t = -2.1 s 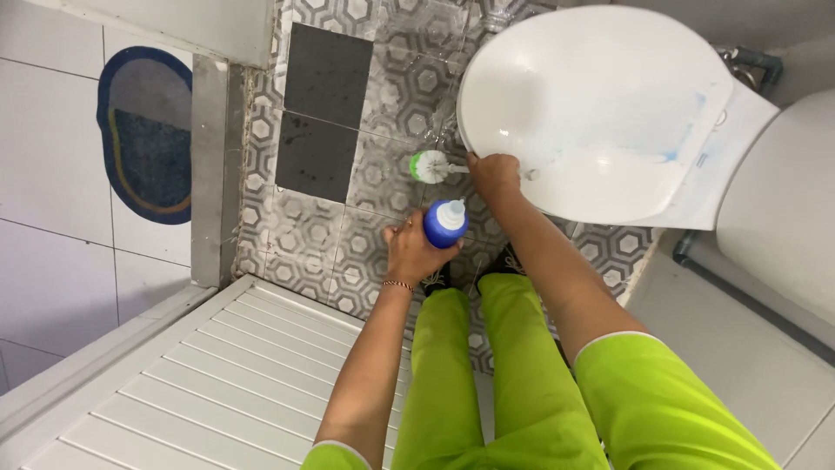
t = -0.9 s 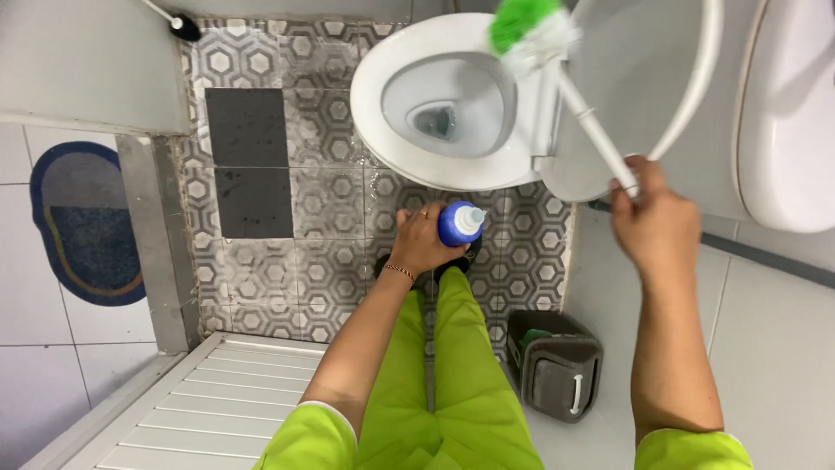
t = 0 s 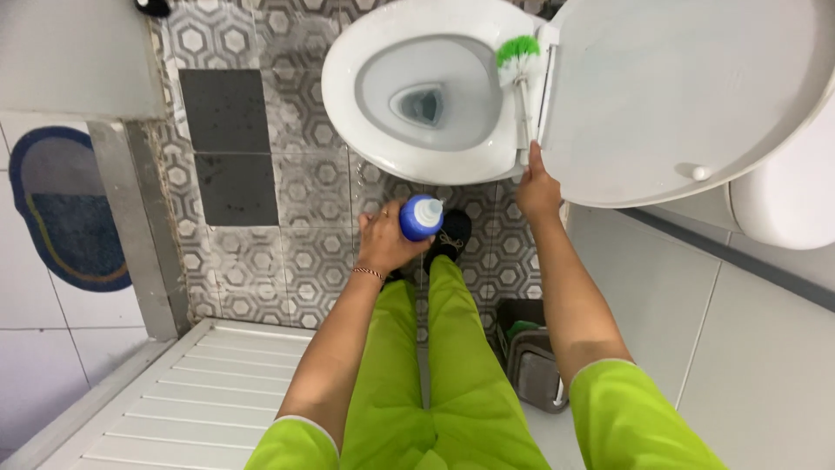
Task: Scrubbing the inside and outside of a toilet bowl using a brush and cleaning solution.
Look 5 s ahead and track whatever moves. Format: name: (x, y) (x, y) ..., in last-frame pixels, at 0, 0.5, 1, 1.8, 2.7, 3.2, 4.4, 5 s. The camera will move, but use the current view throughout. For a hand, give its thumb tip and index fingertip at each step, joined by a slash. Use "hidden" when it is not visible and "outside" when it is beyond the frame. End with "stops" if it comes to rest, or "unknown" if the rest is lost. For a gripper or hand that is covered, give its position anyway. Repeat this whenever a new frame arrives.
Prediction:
green and white toilet brush: (523, 94) (405, 183) (334, 161) (342, 194) (676, 88) (510, 93) (429, 38) (375, 96)
blue cleaner bottle: (420, 219) (399, 223) (357, 244) (349, 247) (442, 227) (427, 217) (352, 202) (331, 186)
white toilet seat: (428, 166) (428, 166) (438, 166) (437, 172) (629, 194) (627, 209) stops
left hand: (429, 243)/(406, 202) (414, 244)/(386, 209) (376, 260)/(340, 232) (369, 259)/(330, 240) (447, 250)/(427, 205) (440, 242)/(411, 202) (379, 197)/(343, 187) (351, 193)/(320, 175)
right hand: (528, 169)/(533, 144) (437, 242)/(441, 215) (403, 172)/(393, 150) (379, 172)/(379, 165) (672, 215)/(692, 204) (508, 161)/(514, 142) (446, 126)/(448, 96) (422, 162)/(417, 137)

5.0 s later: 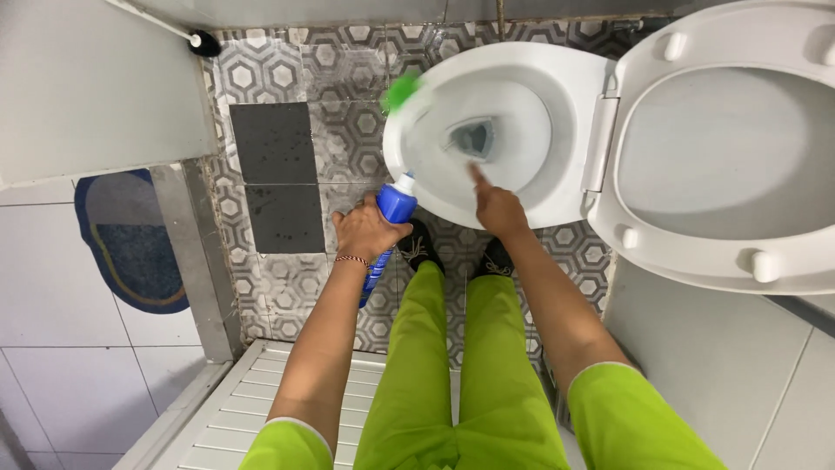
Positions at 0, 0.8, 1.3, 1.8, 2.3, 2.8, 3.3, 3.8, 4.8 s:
green and white toilet brush: (431, 124) (471, 183) (484, 203) (513, 213) (546, 234) (501, 245) (503, 258) (500, 247) (530, 248)
blue cleaner bottle: (390, 219) (385, 205) (398, 220) (423, 230) (436, 234) (434, 241) stops
left hand: (411, 228)/(378, 208) (402, 220)/(370, 196) (405, 241)/(386, 206) (426, 251)/(413, 214) (442, 256)/(427, 219) (439, 263)/(422, 227) (436, 263)/(417, 228) (438, 264)/(421, 230) (441, 266)/(423, 231)
right hand: (479, 190)/(472, 163) (501, 227)/(494, 204) (519, 253)/(515, 229) (542, 264)/(544, 247) (578, 299)/(570, 279) (536, 319)/(529, 285) (546, 331)/(534, 300) (541, 317)/(532, 285) (571, 314)/(562, 283)

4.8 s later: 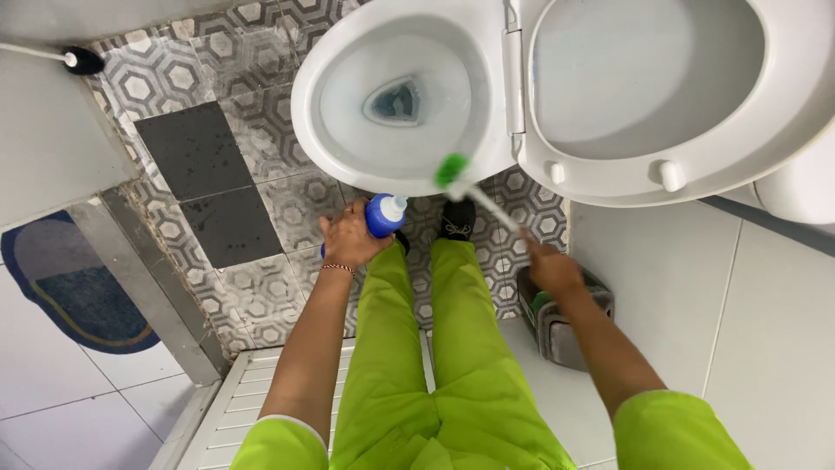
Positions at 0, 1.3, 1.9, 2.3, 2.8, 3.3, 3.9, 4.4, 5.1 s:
green and white toilet brush: (481, 198) (404, 158) (424, 116) (427, 124) (381, 137) (376, 108) (428, 149) (475, 102) (453, 128)
blue cleaner bottle: (381, 218) (366, 198) (350, 200) (347, 195) (342, 189) (349, 189) stops
left hand: (392, 238)/(366, 207) (380, 218)/(349, 192) (362, 218)/(334, 192) (358, 214)/(332, 189) (354, 208)/(326, 182) (359, 209)/(331, 183) (363, 209)/(336, 179) stops
right hand: (534, 255)/(520, 227) (430, 194)/(428, 184) (431, 151)/(431, 139) (455, 154)/(455, 149) (409, 180)/(415, 175) (397, 161)/(398, 160) (485, 194)/(477, 192) (525, 163)/(522, 157) (495, 183)/(488, 160)

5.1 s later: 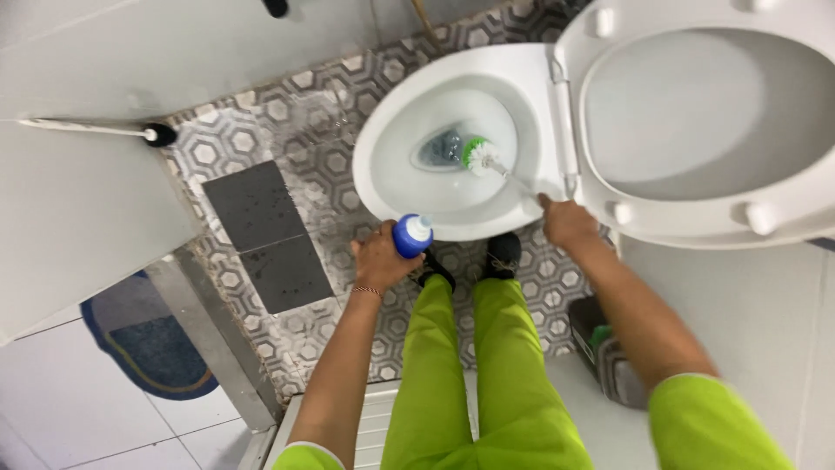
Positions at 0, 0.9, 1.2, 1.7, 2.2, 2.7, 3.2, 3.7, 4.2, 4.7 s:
green and white toilet brush: (501, 171) (483, 131) (427, 135) (514, 102) (513, 104) (537, 125) (670, 94) (680, 81) outside outside
blue cleaner bottle: (411, 236) (406, 237) (409, 235) (411, 239) (417, 234) (478, 221) (574, 199) (694, 221) outside outside
left hand: (421, 259)/(395, 228) (418, 259)/(392, 229) (420, 257)/(392, 227) (426, 260)/(397, 229) (432, 256)/(402, 224) (501, 257)/(459, 204) (594, 266)/(537, 184) (744, 279)/(684, 167) outside outside
right hand: (548, 222)/(538, 199) (506, 219)/(508, 195) (480, 224)/(473, 196) (524, 213)/(529, 183) (518, 203)/(523, 178) (556, 255)/(555, 242) (635, 280)/(624, 269) (711, 289)/(685, 285) outside (823, 259)/(775, 267)

